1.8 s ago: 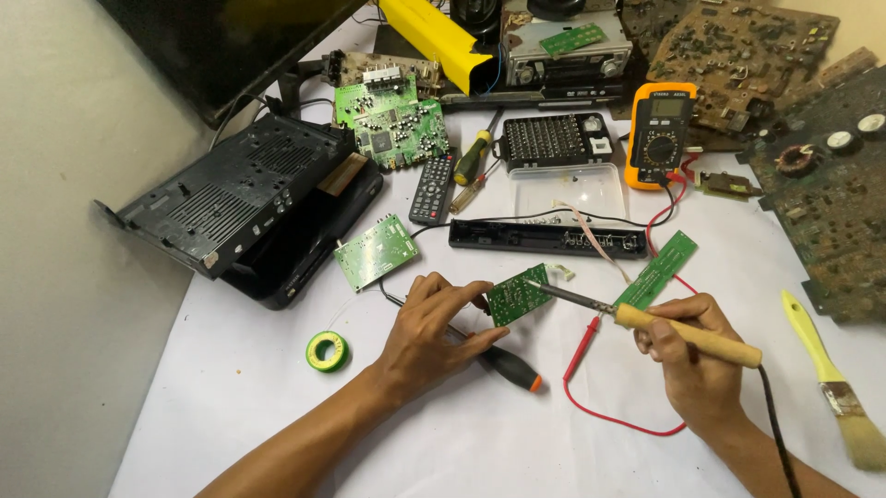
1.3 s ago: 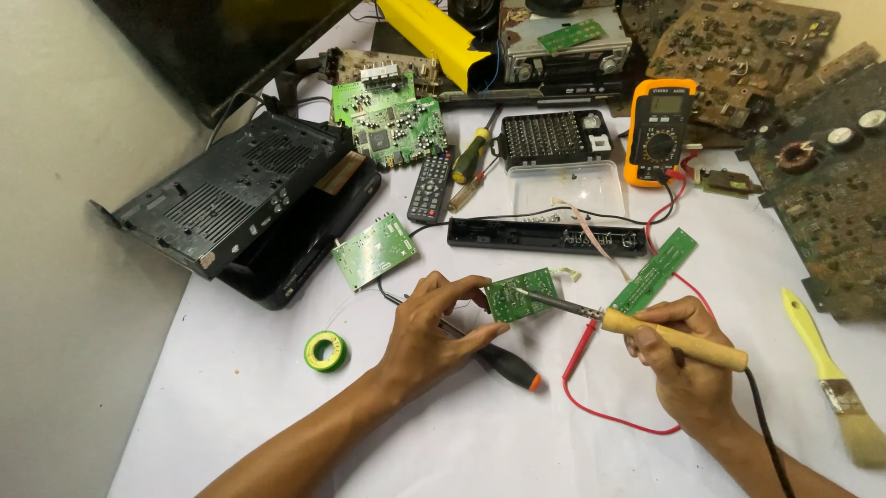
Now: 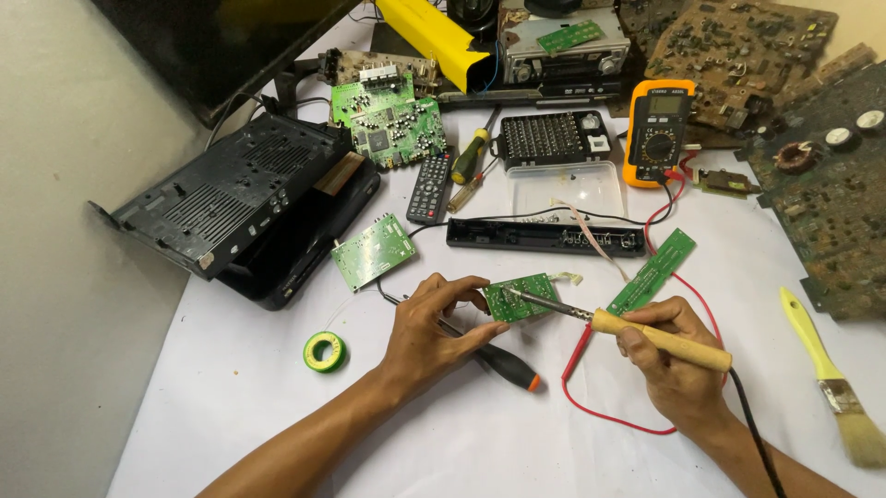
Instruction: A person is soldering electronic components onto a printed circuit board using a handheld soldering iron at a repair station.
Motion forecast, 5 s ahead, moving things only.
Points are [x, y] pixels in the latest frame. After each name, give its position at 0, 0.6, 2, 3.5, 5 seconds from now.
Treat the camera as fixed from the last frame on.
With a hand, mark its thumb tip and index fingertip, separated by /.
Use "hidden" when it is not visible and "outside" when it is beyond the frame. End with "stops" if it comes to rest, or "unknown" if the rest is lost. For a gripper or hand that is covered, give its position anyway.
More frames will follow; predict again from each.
wooden-handled soldering iron: [619, 326] [619, 326] [641, 318] [742, 188] [617, 332]
thin solder wire from green spool: [345, 304] [345, 304] [364, 285] [357, 293] [369, 298]
left hand: [505, 326]/[488, 283] [503, 325]/[488, 283] [445, 271]/[447, 266] [448, 289]/[451, 291] [479, 302]/[481, 300]
right hand: [629, 332]/[634, 324] [632, 331]/[635, 324] [654, 321]/[657, 316] [781, 194]/[780, 179] [625, 338]/[639, 325]

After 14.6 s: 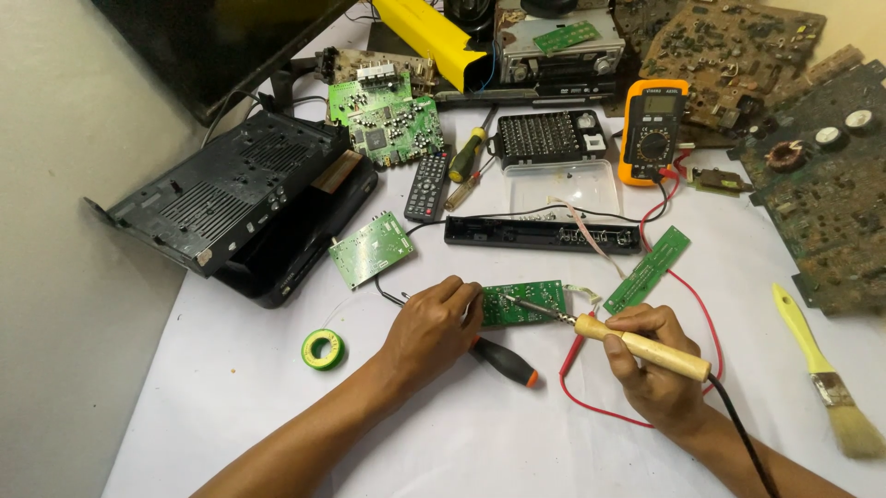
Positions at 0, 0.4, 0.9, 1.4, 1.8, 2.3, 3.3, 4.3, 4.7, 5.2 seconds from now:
right hand: [611, 337]/[619, 327] [611, 338]/[619, 328] [612, 337]/[620, 327] [611, 338]/[620, 327] [609, 340]/[617, 328] [609, 345]/[614, 332] [610, 351]/[608, 339] stops

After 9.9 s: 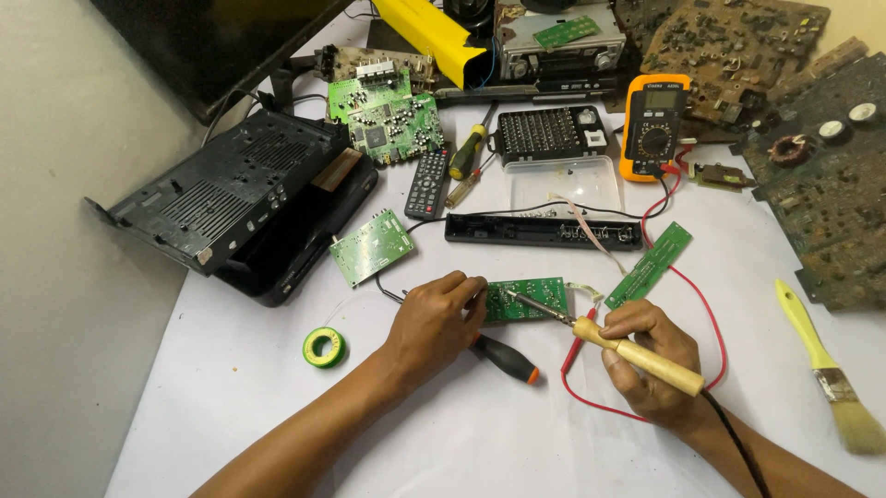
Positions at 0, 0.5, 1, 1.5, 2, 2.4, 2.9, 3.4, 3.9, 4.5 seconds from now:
thin solder wire from green spool: [365, 289] [364, 289] [365, 289] [365, 289] [359, 290] [342, 288] stops
left hand: [479, 294]/[481, 296] [478, 297]/[482, 297] [480, 296]/[483, 294] [479, 295]/[481, 295] [474, 290]/[473, 290] [451, 301]/[449, 295] [457, 302]/[461, 273] [492, 324]/[480, 276] [490, 325]/[462, 270] [492, 324]/[454, 274]

